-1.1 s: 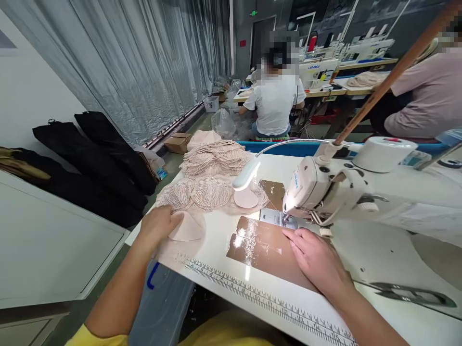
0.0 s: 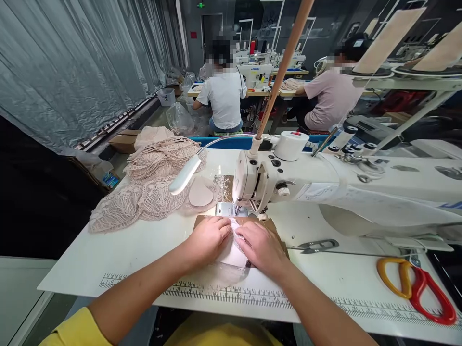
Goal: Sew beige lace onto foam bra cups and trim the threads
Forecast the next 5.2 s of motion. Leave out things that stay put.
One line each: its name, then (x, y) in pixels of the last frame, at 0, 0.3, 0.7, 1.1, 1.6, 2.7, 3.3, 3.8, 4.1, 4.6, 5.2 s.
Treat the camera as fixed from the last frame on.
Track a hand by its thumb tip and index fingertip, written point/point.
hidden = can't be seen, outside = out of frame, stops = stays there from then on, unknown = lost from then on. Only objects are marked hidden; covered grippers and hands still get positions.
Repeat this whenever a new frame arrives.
foam bra cup with beige lace: (230, 254) (230, 248) (227, 243) (221, 241) (220, 239) (217, 232) (216, 227) (217, 221) (216, 216) stops
left hand: (229, 234)/(231, 232) (231, 231)/(236, 220) (231, 228)/(237, 215) (225, 225)/(234, 219) (230, 232)/(235, 227) (230, 229)/(241, 220) (227, 224)/(239, 218) (225, 220)/(236, 212) (228, 228)/(236, 217) stops
right hand: (240, 236)/(237, 236) (241, 231)/(236, 221) (241, 229)/(235, 218) (250, 223)/(240, 218) (249, 228)/(236, 225) (248, 226)/(236, 217) (247, 225)/(236, 217) (247, 225)/(236, 217) (249, 224)/(237, 216) (249, 226)/(236, 219) (248, 231)/(235, 226)

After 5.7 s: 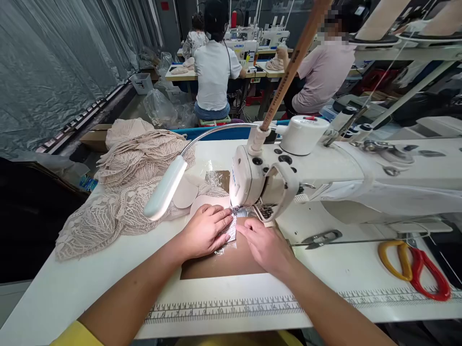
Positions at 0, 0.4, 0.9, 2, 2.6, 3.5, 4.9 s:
foam bra cup with beige lace: (213, 216) (211, 214) (211, 213) (208, 204) (208, 203) (214, 226) (209, 218)
left hand: (231, 235)/(235, 218) (231, 235)/(235, 219) (231, 233)/(238, 223) (227, 222)/(235, 213) (227, 222)/(232, 213) (228, 232)/(220, 223) (230, 233)/(238, 221)
right hand: (252, 233)/(236, 228) (250, 242)/(235, 241) (254, 244)/(242, 246) (251, 229)/(235, 218) (249, 228)/(235, 218) (250, 226)/(239, 217) (249, 238)/(237, 234)

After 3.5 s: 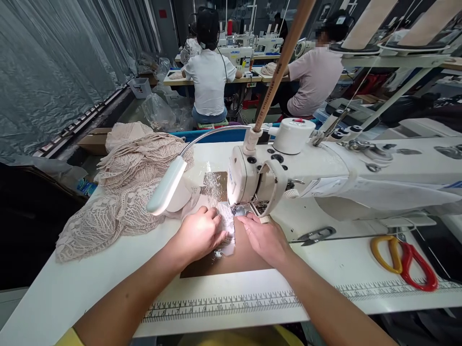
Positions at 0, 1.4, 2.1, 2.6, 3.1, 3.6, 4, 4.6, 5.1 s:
foam bra cup with beige lace: (213, 225) (208, 217) (204, 212) (203, 205) (197, 201) (211, 264) (208, 264) (206, 278) (205, 281)
small black thread snips: (315, 235) (315, 235) (315, 235) (315, 235) (315, 235) (305, 234) (300, 235) (237, 243) (230, 242)
left hand: (226, 230)/(219, 222) (229, 231)/(236, 219) (225, 225)/(234, 218) (218, 214)/(226, 206) (213, 213)/(218, 215) (215, 258)/(222, 235) (215, 238)/(216, 230) (219, 248)/(225, 246) (221, 250)/(213, 257)
right hand: (248, 225)/(237, 217) (247, 236)/(235, 233) (248, 237)/(235, 232) (243, 230)/(231, 220) (271, 238)/(252, 224) (326, 237)/(305, 226) (303, 240)/(288, 224) (230, 246)/(222, 234) (226, 243)/(219, 242)

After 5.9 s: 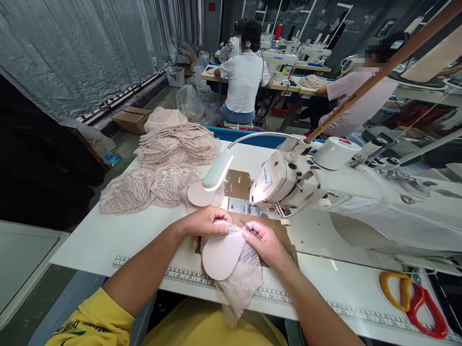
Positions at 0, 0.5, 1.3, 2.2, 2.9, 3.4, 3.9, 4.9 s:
left hand: (230, 233)/(230, 229) (238, 235)/(238, 235) (240, 235)/(226, 238) (240, 238)/(220, 236) unknown
right hand: (242, 231)/(243, 236) (251, 225)/(245, 223) (240, 232)/(235, 231) (239, 233)/(234, 233) (242, 237)/(241, 245) (238, 237)/(238, 242) (245, 234)/(238, 231) (242, 235)/(237, 233)

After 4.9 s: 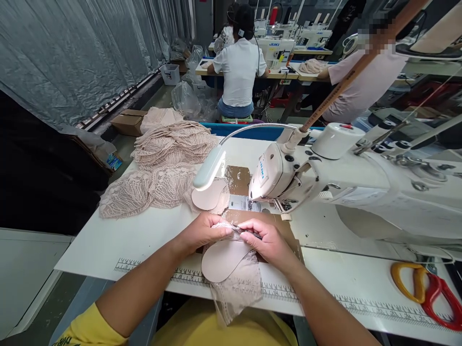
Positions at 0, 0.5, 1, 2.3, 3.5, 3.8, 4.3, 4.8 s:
foam bra cup with beige lace: (207, 196) (207, 196) (207, 196) (221, 249) (220, 258) (221, 258) (211, 257) (214, 258)
foam bra cup with beige lace: (227, 260) (229, 263) (229, 265) (277, 285) stops
left hand: (234, 230)/(226, 236) (237, 235)/(220, 240) (239, 239)/(220, 242) (229, 217)/(222, 221) (239, 235)/(238, 237) (241, 236)/(238, 240) (217, 231)/(211, 231) (231, 234)/(229, 233)
right hand: (241, 233)/(237, 231) (238, 233)/(233, 234) (236, 234)/(232, 235) (244, 231)/(244, 231) (242, 234)/(237, 231) (242, 227)/(240, 226) (238, 231)/(240, 242) (239, 228)/(237, 231)

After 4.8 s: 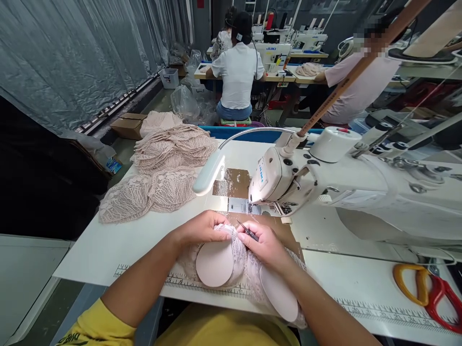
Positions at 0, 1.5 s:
left hand: (232, 238)/(230, 236) (236, 247)/(237, 237)

